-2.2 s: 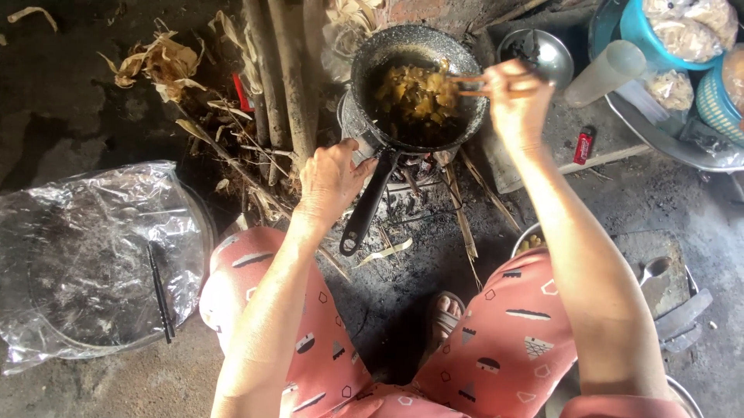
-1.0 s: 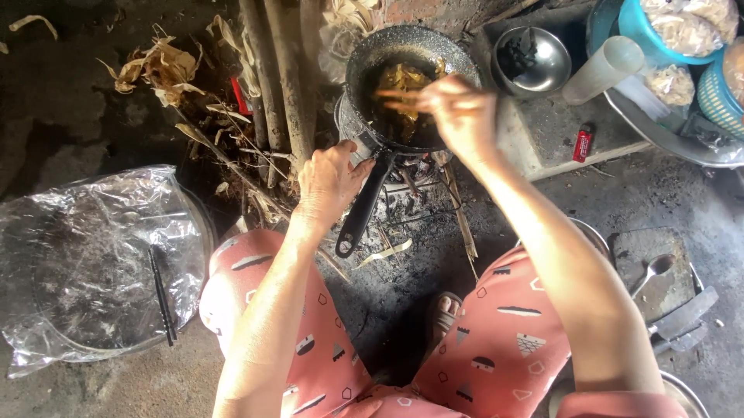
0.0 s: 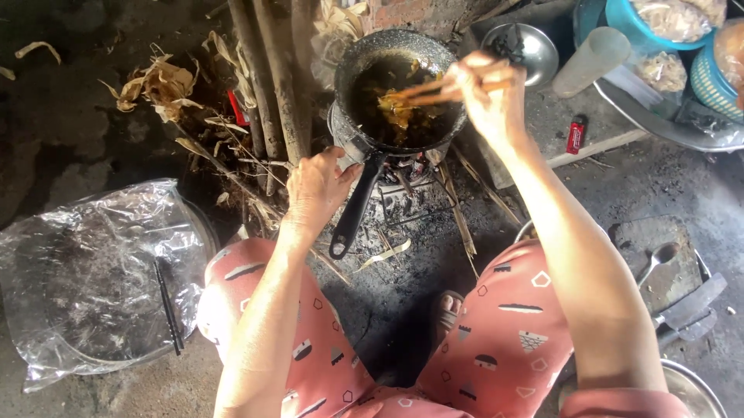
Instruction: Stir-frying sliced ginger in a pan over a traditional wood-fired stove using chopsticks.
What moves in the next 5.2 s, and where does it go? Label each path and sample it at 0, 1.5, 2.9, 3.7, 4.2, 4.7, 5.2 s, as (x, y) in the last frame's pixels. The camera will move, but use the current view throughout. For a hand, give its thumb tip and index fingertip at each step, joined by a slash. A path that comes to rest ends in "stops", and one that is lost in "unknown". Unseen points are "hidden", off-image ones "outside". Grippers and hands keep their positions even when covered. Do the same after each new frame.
wooden chopstick: (451, 94) (468, 96) (450, 92) (406, 115) (443, 88) (433, 134) (464, 101)
wooden chopstick: (446, 84) (468, 87) (449, 81) (410, 108) (440, 78) (435, 127) (462, 88)
frying ginger slices: (401, 104) (414, 96) (404, 85) (383, 95) (406, 104) (402, 99) (412, 99)
right hand: (455, 72)/(454, 98) (469, 80)/(466, 93) (450, 72)/(446, 83) (395, 107)/(394, 113) (447, 69)/(445, 82) (412, 130)/(412, 136) (461, 80)/(455, 86)

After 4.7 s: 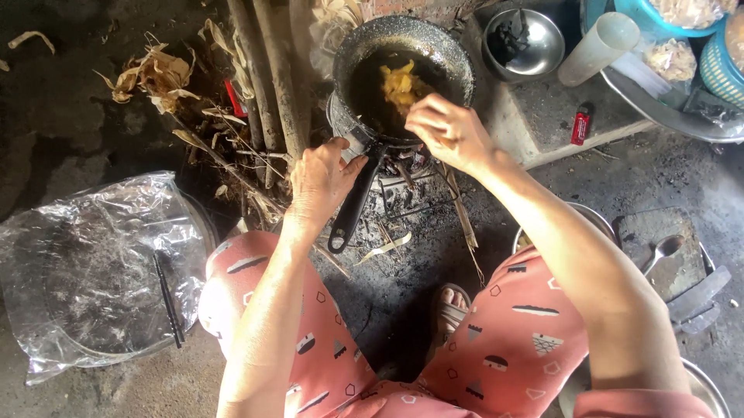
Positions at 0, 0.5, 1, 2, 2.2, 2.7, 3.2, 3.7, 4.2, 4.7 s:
wooden chopstick: (432, 123) (466, 88) (460, 108) (478, 88) (508, 100) (538, 48) (461, 38) (514, 66) (484, 65) (485, 81)
wooden chopstick: (435, 116) (463, 75) (460, 100) (477, 78) (494, 88) (430, 73) (380, 62) (329, 38) (353, 44) (352, 66)
frying ginger slices: (401, 86) (411, 86) (407, 89) (443, 127) (443, 127) (425, 109) (409, 94) (408, 86) stops
left hand: (369, 158)/(351, 150) (368, 153)/(350, 149) (366, 163)/(348, 156) (419, 118)/(408, 115) (422, 112)/(427, 105) (473, 49)/(475, 51) (378, 32)/(395, 5) outside/(317, 5) (338, 26)/(346, 26) (337, 49)/(339, 36)
right hand: (411, 119)/(411, 125) (463, 67)/(456, 73) (471, 91)/(464, 115) (467, 75)/(470, 77) (495, 74)/(496, 83) (496, 20)/(539, 70) (445, 5)/(437, 16) (549, 23)/(522, 58) (515, 32)/(491, 55) (514, 48)/(498, 64)

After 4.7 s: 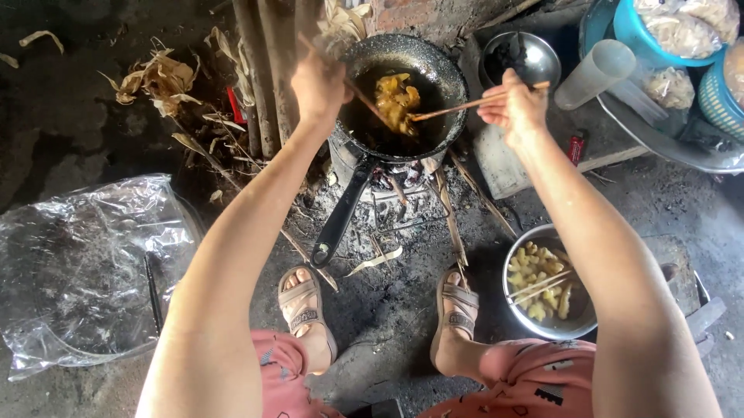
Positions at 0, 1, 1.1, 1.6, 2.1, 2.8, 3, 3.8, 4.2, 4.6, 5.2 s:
wooden chopstick: (479, 101) (482, 89) (473, 98) (484, 78) (488, 80) (473, 80) (503, 83) (477, 94) (490, 98) (493, 84) (503, 82)
wooden chopstick: (346, 81) (330, 63) (333, 66) (326, 57) (327, 57) (323, 62) (308, 65) (331, 76) (338, 88) (325, 67) (342, 71)
left hand: (332, 64)/(335, 52) (309, 46)/(291, 4) (313, 50)/(299, 19) (301, 19)/(308, 25) (314, 41)/(314, 28) (305, 27)/(309, 30) (290, 41)/(299, 50) (314, 59)/(309, 26) (319, 52)/(307, 30) (310, 39)/(309, 22) (314, 45)/(314, 14)
right hand: (508, 70)/(492, 85) (506, 58)/(488, 77) (498, 68)/(480, 86) (515, 52)/(493, 69) (515, 58)/(497, 71) (500, 56)/(481, 71) (526, 56)/(505, 73) (502, 69)/(484, 85) (509, 69)/(495, 82) (515, 54)/(499, 71) (539, 47)/(517, 68)

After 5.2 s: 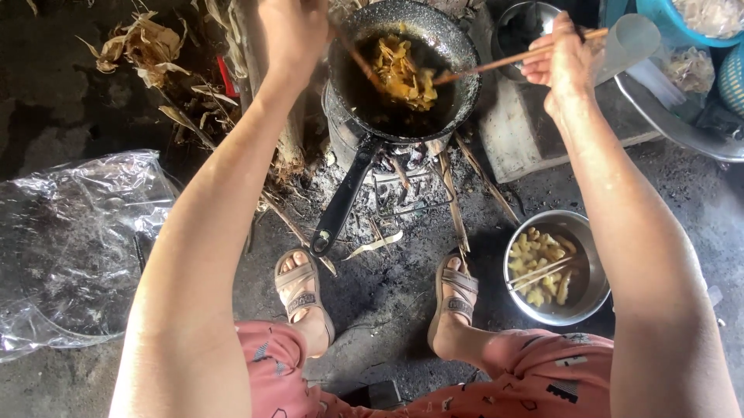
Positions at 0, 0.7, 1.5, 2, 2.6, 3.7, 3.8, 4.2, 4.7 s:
wooden chopstick: (518, 57) (502, 61) (496, 75) (507, 55) (487, 47) (494, 55) (485, 63) (504, 53) (491, 59)
wooden chopstick: (344, 39) (324, 38) (340, 40) (327, 29) (322, 27) (315, 27) (320, 36) (323, 24) (335, 19)
left hand: (313, 8)/outside (312, 4)/outside (331, 21)/(327, 4) (307, 20)/outside (306, 3)/outside outside outside outside outside
right hand: (562, 17)/(534, 42) (531, 32)/(512, 48) (522, 46)/(508, 59) (547, 27)/(521, 46) (511, 18)/(495, 31) (525, 26)/(503, 45) (513, 34)/(496, 51) (543, 16)/(519, 37) (535, 32)/(510, 51)

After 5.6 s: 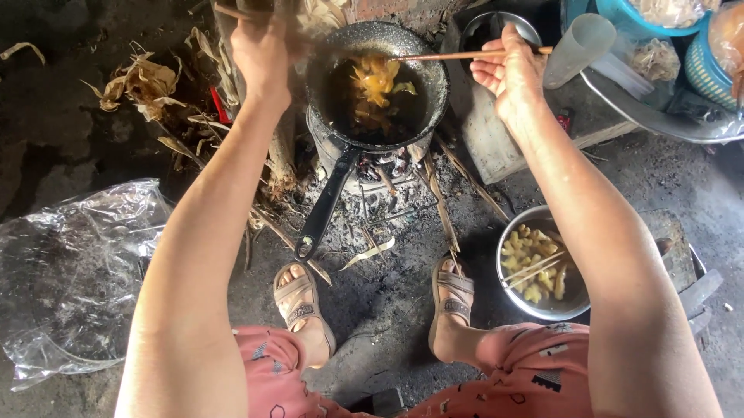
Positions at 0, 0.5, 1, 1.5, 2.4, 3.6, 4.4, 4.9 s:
wooden chopstick: (471, 55) (454, 78) (447, 86) (449, 94) (464, 61) (461, 69) (446, 79) (474, 62)
wooden chopstick: (285, 28) (306, 54) (309, 68) (308, 76) (305, 39) (309, 55) (303, 65) (291, 42)
left hand: (280, 12)/(284, 14) (284, 30)/(296, 27) (299, 36)/(300, 34) (305, 42)/(299, 47) (290, 15)/(302, 22) (299, 29)/(298, 20) (287, 44)/(293, 48) (273, 28)/(279, 20)
right hand: (506, 26)/(486, 45) (471, 45)/(460, 60) (466, 47)/(455, 64) (472, 59)/(460, 75) (493, 27)/(478, 41) (484, 44)/(468, 60) (465, 56)/(452, 68) (512, 34)/(487, 54)

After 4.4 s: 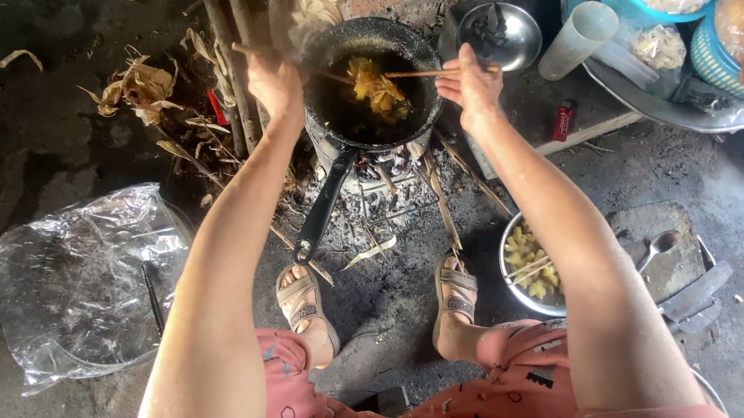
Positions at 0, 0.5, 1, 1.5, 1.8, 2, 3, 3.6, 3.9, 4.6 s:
wooden chopstick: (442, 73) (470, 55) (446, 62) (459, 60) (464, 74) (458, 66) (457, 78) (450, 73) (463, 56) (411, 76)
wooden chopstick: (296, 64) (283, 41) (295, 56) (308, 55) (306, 60) (305, 55) (309, 66) (306, 60) (287, 42) (377, 65)
frying ginger slices: (377, 88) (378, 90) (373, 93) (378, 98) (375, 92) (376, 92) (378, 85) (375, 90) (375, 86) (392, 107)
left hand: (280, 44)/(285, 47) (264, 28)/(269, 19) (282, 17)/(294, 31) (278, 26)/(283, 20) (301, 30)/(305, 41) (291, 30)/(304, 26) (293, 31)/(283, 15) (292, 37)/(278, 14) (262, 22)/(273, 25) (372, 66)/(386, 66)
right hand: (461, 49)/(448, 62) (509, 25)/(483, 46) (479, 32)/(460, 51) (483, 26)/(468, 43) (488, 37)/(471, 59) (487, 34)/(467, 55) (488, 39)/(470, 59) (473, 42)/(458, 58) (494, 27)/(476, 46) (388, 56)/(395, 57)

